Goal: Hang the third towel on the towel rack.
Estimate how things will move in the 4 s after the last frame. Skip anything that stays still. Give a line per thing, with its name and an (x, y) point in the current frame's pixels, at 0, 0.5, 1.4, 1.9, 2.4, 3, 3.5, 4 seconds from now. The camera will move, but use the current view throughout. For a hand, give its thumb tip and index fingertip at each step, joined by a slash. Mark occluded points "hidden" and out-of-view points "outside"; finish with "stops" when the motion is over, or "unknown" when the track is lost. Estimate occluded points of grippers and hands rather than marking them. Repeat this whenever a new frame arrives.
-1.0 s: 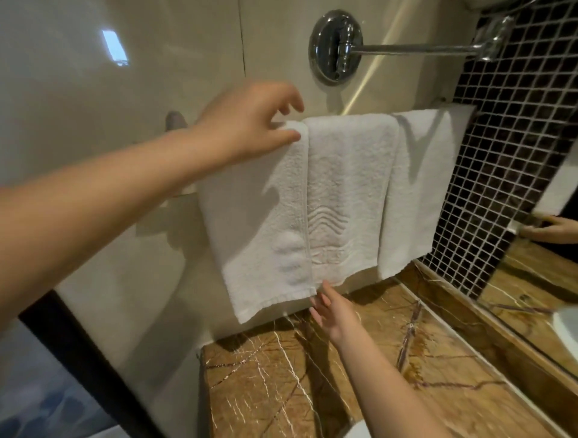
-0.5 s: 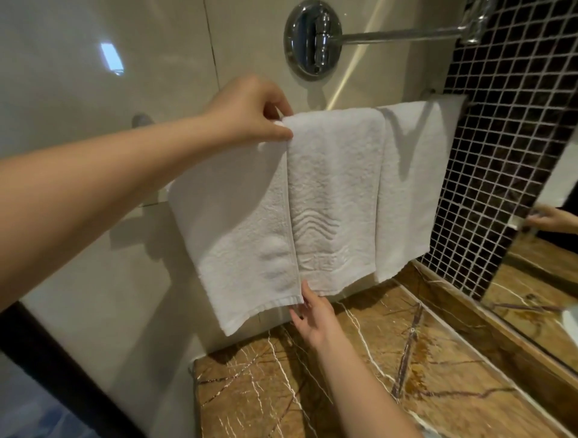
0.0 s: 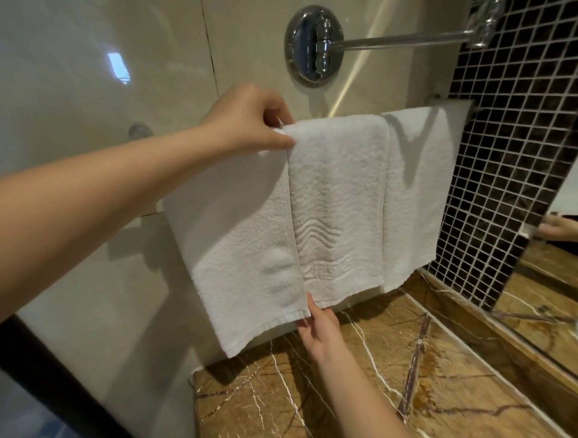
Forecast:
plain white hand towel: (244, 244) (235, 256) (235, 256) (235, 256) (235, 256) (241, 243) (242, 247) (248, 251)
left hand: (292, 141)/(292, 126) (380, 111)/(377, 104) (401, 119)/(393, 112) (340, 131)/(342, 121) (309, 132)/(302, 132) (205, 147)/(195, 146) (177, 151)/(188, 153) (165, 158)/(183, 160)
right hand: (300, 298)/(302, 300) (372, 294)/(363, 293) (374, 278)/(370, 279) (391, 139)/(386, 106) (365, 159)/(353, 109) (287, 166)/(275, 110) (254, 175)/(238, 123) (250, 183)/(238, 125)

